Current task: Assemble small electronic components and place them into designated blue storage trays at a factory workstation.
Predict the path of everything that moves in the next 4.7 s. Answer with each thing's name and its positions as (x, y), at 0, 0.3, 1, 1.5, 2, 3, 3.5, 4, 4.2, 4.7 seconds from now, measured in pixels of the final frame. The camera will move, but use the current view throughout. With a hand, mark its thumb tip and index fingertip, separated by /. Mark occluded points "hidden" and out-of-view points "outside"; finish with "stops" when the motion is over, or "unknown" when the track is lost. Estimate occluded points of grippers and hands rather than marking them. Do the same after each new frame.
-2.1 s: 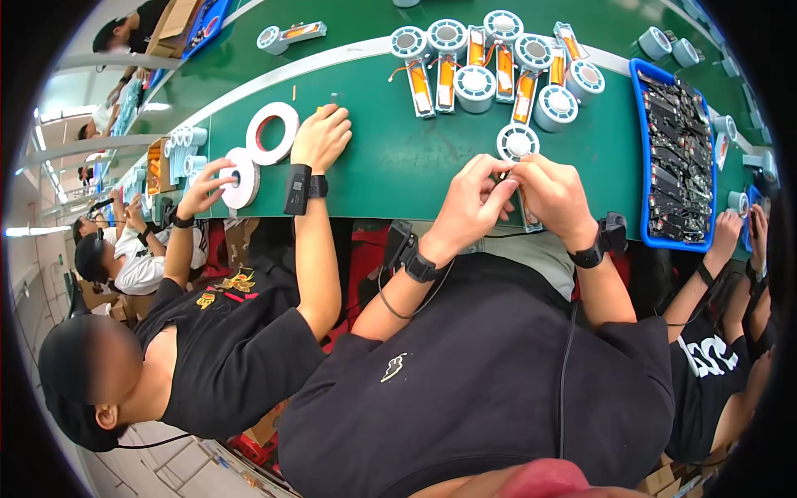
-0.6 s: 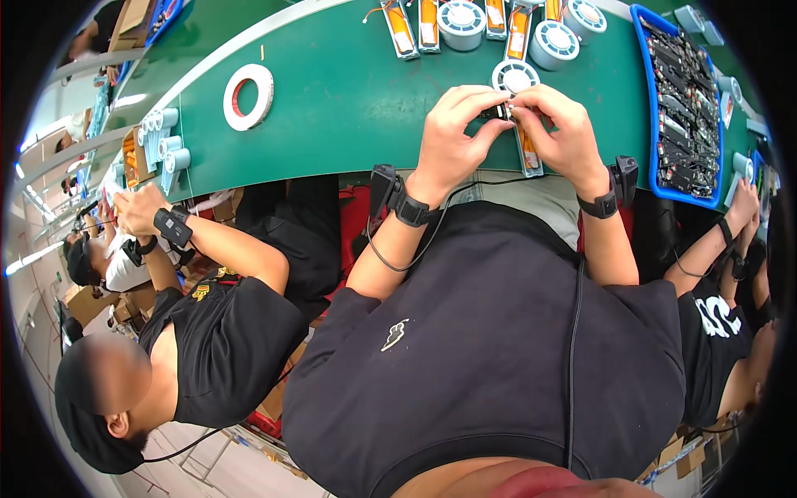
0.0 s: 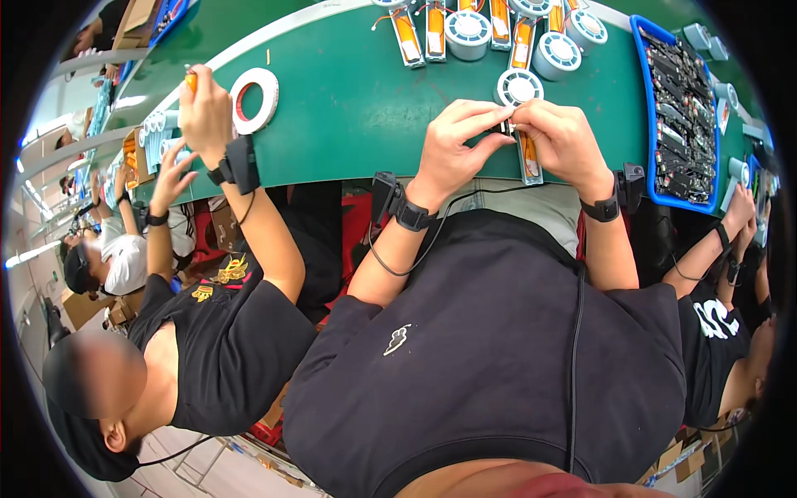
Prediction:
light blue handheld fan body with orange battery: (524, 120) (525, 122) (523, 120) (523, 125) (523, 126) (517, 125) (520, 125) (521, 124) (521, 124) (519, 137)
narrow black circuit board: (501, 127) (506, 126) (482, 101) (480, 127) (490, 123) (490, 104) (484, 105) (485, 112) (509, 130) (556, 144)
left hand: (507, 140)/(511, 108) (509, 137)/(515, 110) (500, 105)/(491, 78) (496, 131)/(505, 103) (501, 152)/(514, 126) (500, 138)/(509, 121) (507, 136)/(514, 117) (509, 140)/(514, 118) (518, 139)/(511, 123) (534, 120)/(546, 116)
right hand: (520, 124)/(518, 121) (522, 129)/(514, 118) (514, 135)/(506, 112) (530, 137)/(530, 131) (521, 134)/(517, 128) (518, 130)/(519, 117) (528, 145)/(521, 123) (539, 127)/(539, 121) (545, 127)/(552, 130) (543, 153)/(554, 155)

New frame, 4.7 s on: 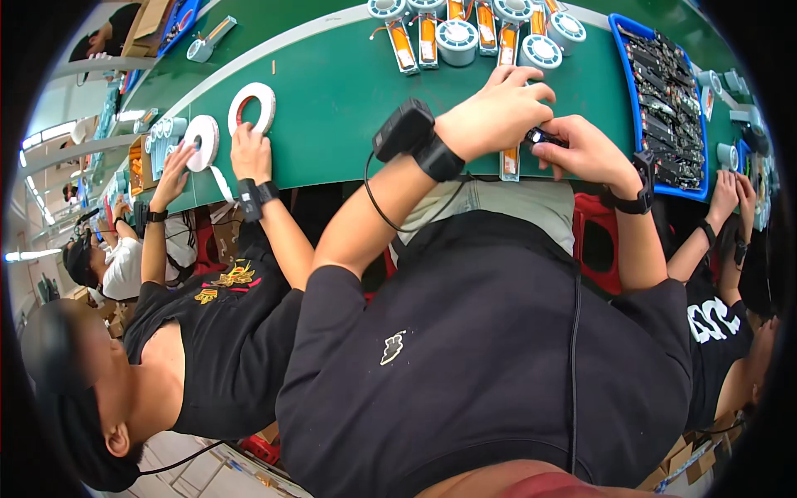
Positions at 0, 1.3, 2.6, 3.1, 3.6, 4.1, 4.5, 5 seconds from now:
light blue handheld fan body with orange battery: (509, 134) (519, 130) (516, 130) (524, 127) (517, 117) (523, 116) (515, 121) (493, 88)
narrow black circuit board: (545, 138) (548, 117) (544, 124) (555, 125) (552, 113) (542, 124) (532, 134) (516, 88)
left hand: (523, 117)/(534, 112) (520, 121)/(519, 115) (510, 112)/(513, 110) (508, 117)/(512, 113) (501, 119)/(509, 113) (506, 115)/(515, 110) (500, 132)/(504, 128) (437, 100)/(384, 67)
right hand: (533, 147)/(544, 150) (539, 132)/(533, 120) (537, 134)/(534, 124) (541, 135)/(539, 121) (541, 133)/(542, 111) (545, 133)/(532, 111) (543, 138)/(544, 115) (544, 112)/(557, 110)

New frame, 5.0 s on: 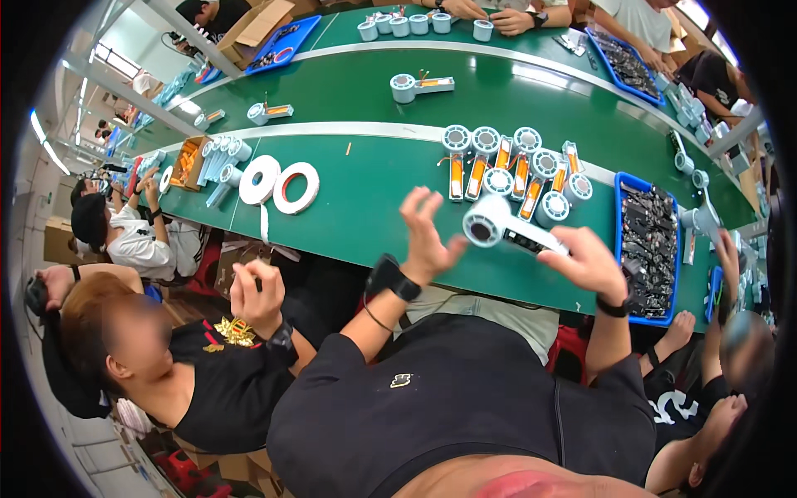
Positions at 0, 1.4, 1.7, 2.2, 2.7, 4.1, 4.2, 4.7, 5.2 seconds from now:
light blue handheld fan body with orange battery: (511, 229) (607, 126) (607, 126) (607, 126) (607, 126) (607, 126) (607, 126) (607, 126) hidden
narrow black circuit board: (527, 243) (602, 123) (602, 123) (602, 123) hidden hidden hidden hidden hidden
light blue handheld fan body with orange battery: (418, 87) (458, 89) (439, 89) (481, 248) (489, 250) stops
narrow black circuit board: hidden hidden hidden hidden (518, 273) (496, 248) (493, 247) (482, 251) (493, 247)
left hand: (469, 231)/(441, 195) (451, 105)/(440, 80) (434, 114)/(425, 80) (463, 246)/(493, 226) (478, 278)/(508, 248) (488, 249)/(501, 240) (484, 250)/(496, 242) (490, 252)/(490, 243) (498, 251)/(498, 246)
right hand: (542, 257)/(552, 255) (568, 228)/(566, 250) (626, 222)/(623, 227) (623, 209)/(620, 205) (524, 271)/(528, 262) (505, 248)/(505, 242) (499, 253)/(499, 247) (494, 252)/(496, 247) (500, 249)/(507, 245)

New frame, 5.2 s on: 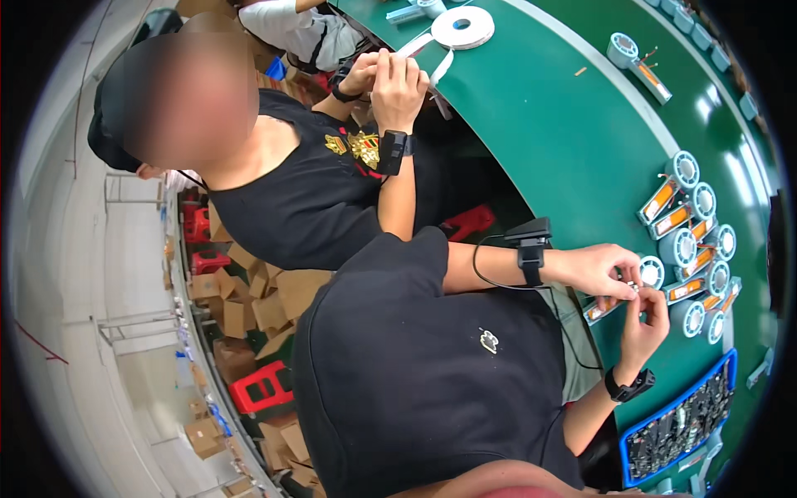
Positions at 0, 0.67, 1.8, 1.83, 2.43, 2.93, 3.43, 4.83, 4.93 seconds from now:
light blue handheld fan body with orange battery: (629, 288) (636, 293) (624, 301) (627, 298) (640, 300) (640, 300) (639, 293) (633, 285) (631, 286)
narrow black circuit board: (629, 284) (607, 287) (614, 295) (617, 292) (597, 292) (601, 265) (612, 271) (605, 238) (603, 236)
left hand: (631, 295)/(633, 289) (620, 286)/(633, 273) (620, 308)/(623, 300) (621, 306)/(623, 299) (598, 307)/(610, 296) (606, 285)/(621, 266) (608, 281)/(628, 270) (608, 251)/(622, 238) (608, 247)/(622, 233)
right hand: (630, 291)/(637, 294) (640, 293)/(645, 283) (621, 304)/(629, 305) (622, 303)/(630, 304) (616, 308)/(628, 301) (623, 308)/(631, 293) (626, 290)/(632, 278) (610, 274)/(615, 269) (609, 276)/(617, 267)

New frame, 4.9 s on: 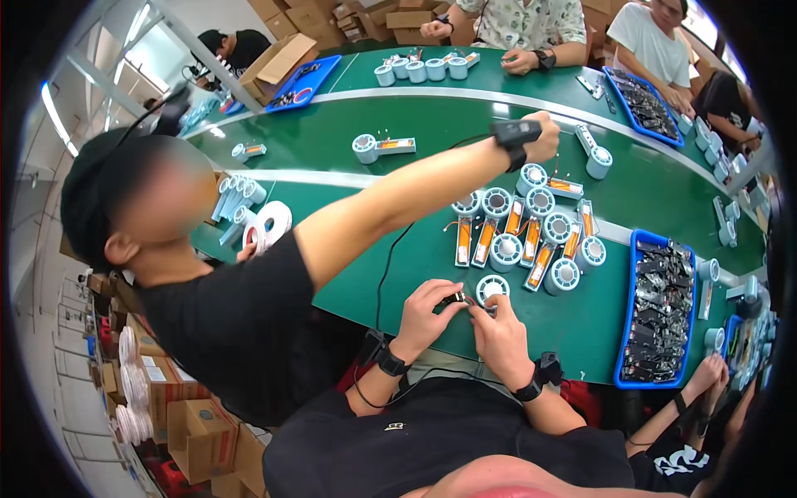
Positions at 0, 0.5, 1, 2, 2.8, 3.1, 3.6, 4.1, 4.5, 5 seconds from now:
narrow black circuit board: (450, 301) (469, 315) (473, 305) hidden (471, 300) (475, 294) (472, 294) (475, 292) (476, 301) (473, 293)
left hand: (461, 304)/(461, 286) (468, 324)/(477, 309) (478, 320)/(481, 305) (452, 311)/(455, 298) (485, 323)/(488, 314) stops
right hand: (479, 321)/(477, 311) (485, 321)/(485, 313) (489, 322)/(486, 315) (462, 320)/(457, 303) (493, 317)/(488, 301) (495, 312)/(492, 300) (496, 315)/(496, 314) (496, 313)/(498, 303) (492, 315)/(494, 311) (491, 314)/(496, 314)

